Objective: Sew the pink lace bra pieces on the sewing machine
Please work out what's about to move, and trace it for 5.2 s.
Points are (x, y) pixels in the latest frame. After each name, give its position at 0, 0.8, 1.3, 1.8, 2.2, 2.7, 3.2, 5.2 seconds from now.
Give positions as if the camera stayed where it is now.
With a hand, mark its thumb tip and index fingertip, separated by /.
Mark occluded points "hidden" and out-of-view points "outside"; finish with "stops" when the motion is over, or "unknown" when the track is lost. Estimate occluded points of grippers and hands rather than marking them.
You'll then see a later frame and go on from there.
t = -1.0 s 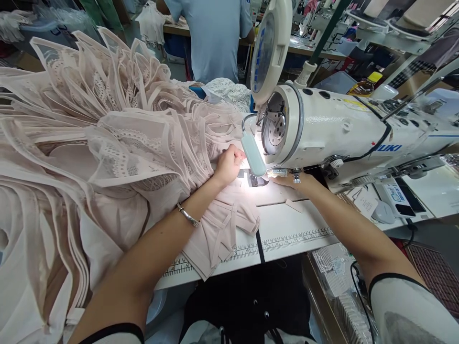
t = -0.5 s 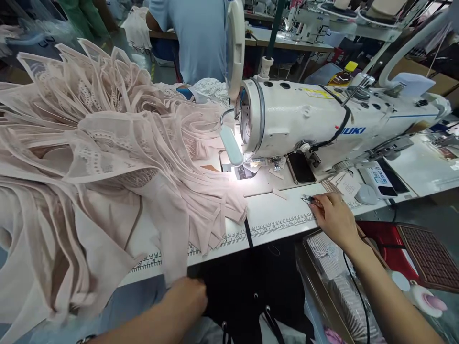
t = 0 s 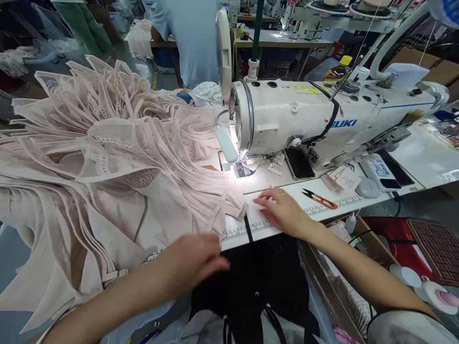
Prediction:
pile of pink lace bra pieces: (108, 158) (96, 156) (116, 153) (134, 155) stops
pink lace bra piece: hidden (211, 185) (215, 178) (217, 184) (217, 181) (221, 181) stops
left hand: (222, 236)/(217, 244) (188, 248)/(185, 256) (230, 192)/(247, 192) (235, 192)/(242, 181) (235, 192)/(241, 183) (234, 191)/(240, 184) (234, 191)/(240, 183) (238, 193)/(241, 184)
right hand: (260, 205)/(253, 200) (239, 202)/(234, 202) (260, 202)/(253, 205) (273, 180)/(259, 179) unknown

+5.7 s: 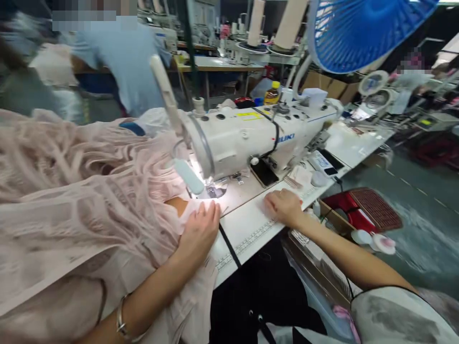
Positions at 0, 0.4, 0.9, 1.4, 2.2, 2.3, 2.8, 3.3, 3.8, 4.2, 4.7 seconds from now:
small pale fabric label: hidden (300, 176) (243, 211) (228, 199) (221, 202) (221, 202) (218, 203) (223, 200) stops
left hand: (210, 217)/(218, 205) (211, 218)/(219, 205) (209, 217)/(219, 205) (209, 217)/(217, 204) (212, 219)/(221, 204) (212, 218)/(220, 203) (210, 213)/(217, 208) (218, 212)/(224, 202) (218, 209)/(223, 200) stops
right hand: (268, 195)/(268, 199) (301, 183)/(299, 174) (244, 194)/(243, 196) (240, 201)/(236, 204) (223, 194)/(227, 200) (223, 194)/(227, 200) (224, 201)/(219, 202) (232, 197)/(216, 197) (229, 196)/(215, 197) stops

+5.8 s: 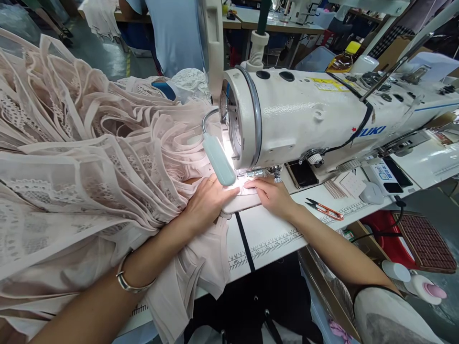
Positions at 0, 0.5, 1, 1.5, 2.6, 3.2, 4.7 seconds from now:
pink lace bra piece: (208, 182) (207, 186) (208, 182) (208, 181) (206, 172) (205, 173) (200, 167)
small pale fabric label: (244, 188) (241, 188) (242, 189) (242, 187) (238, 181) hidden (245, 191)
left hand: (231, 194)/(238, 191) (233, 196)/(234, 199) (231, 199)/(235, 201) (223, 198)/(235, 195) (231, 187)/(234, 184) (229, 187)/(232, 195) (230, 185)/(227, 181)
right hand: (258, 186)/(243, 188) (256, 190)/(244, 195) (254, 196)/(243, 203) (256, 193)/(239, 198) (253, 190)/(235, 184) (251, 183)/(243, 182) (256, 189)/(240, 180)

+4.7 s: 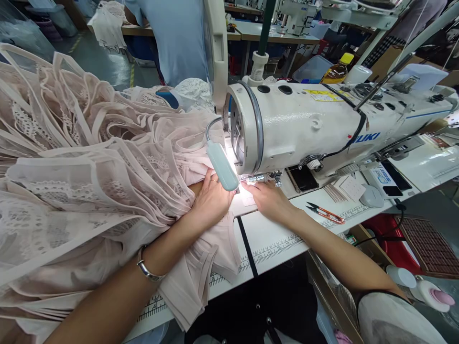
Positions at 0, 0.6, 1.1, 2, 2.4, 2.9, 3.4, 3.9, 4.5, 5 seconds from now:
pile of pink lace bra pieces: (92, 177) (92, 177) (92, 177) (92, 177) (92, 177) (71, 191) (19, 220) (57, 225) (95, 215) (78, 234)
left hand: (231, 189)/(229, 185) (231, 189)/(230, 187) (230, 189)/(230, 184) (231, 189)/(230, 185) (206, 191)/(213, 187) (211, 259)/(214, 270) (163, 275)/(182, 245) (130, 152)/(124, 139) (162, 137)/(152, 124) (228, 224)/(226, 213)
right hand: (257, 194)/(242, 184) (259, 194)/(241, 185) (247, 192)/(241, 183) (248, 192)/(241, 184) (257, 191)/(243, 186) (215, 256)/(205, 225) (256, 207)/(254, 208) (248, 214)/(249, 219) (242, 226)/(231, 220) (238, 213)/(235, 211)

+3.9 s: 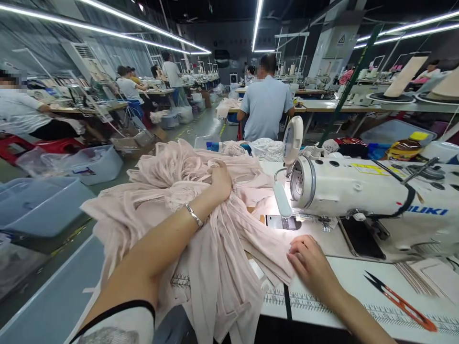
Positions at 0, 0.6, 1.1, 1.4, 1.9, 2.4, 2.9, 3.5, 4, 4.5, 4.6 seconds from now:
pile of pink lace bra pieces: (183, 205) (194, 207) (197, 212) (195, 211) (188, 204) (192, 201) (213, 195) stops
small pale fabric label: hidden hidden hidden hidden hidden hidden (416, 292) (337, 262) (295, 238) stops
left hand: (225, 177)/(223, 169) (243, 172)/(239, 164) (272, 251)/(271, 242) (261, 282)/(259, 283) (264, 249)/(269, 251) (250, 280)/(244, 290) (267, 243)/(275, 236) (281, 241)/(289, 233) (276, 238)/(286, 230) (278, 242)/(291, 238) (280, 246)/(292, 240)
right hand: (292, 251)/(292, 256) (283, 261)/(275, 249) (282, 247)/(279, 244) (281, 259)/(275, 246) (283, 261)/(286, 256) (288, 270)/(281, 261) (390, 270)/(381, 265) (342, 257)/(334, 256) (305, 241)/(304, 246) (294, 230)/(296, 236) (295, 229)/(297, 236)

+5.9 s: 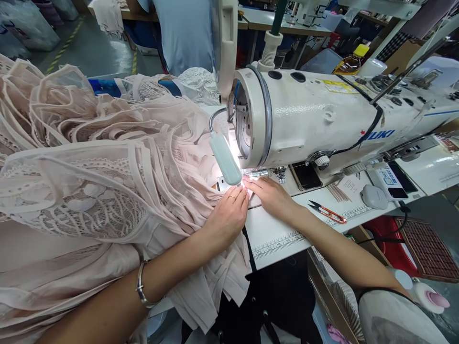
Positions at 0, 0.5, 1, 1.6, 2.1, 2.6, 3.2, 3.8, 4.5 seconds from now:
pink lace bra piece: (219, 197) (216, 195) (215, 195) (212, 193) (211, 183) (212, 181) (212, 180) (211, 179) (213, 185)
left hand: (243, 204)/(250, 193) (240, 202)/(248, 192) (238, 200)/(247, 189) (235, 199)/(246, 187) (232, 193)/(235, 194) (231, 192)/(239, 186) (231, 191)/(239, 186) (230, 190)/(240, 187) (240, 196)/(240, 199)

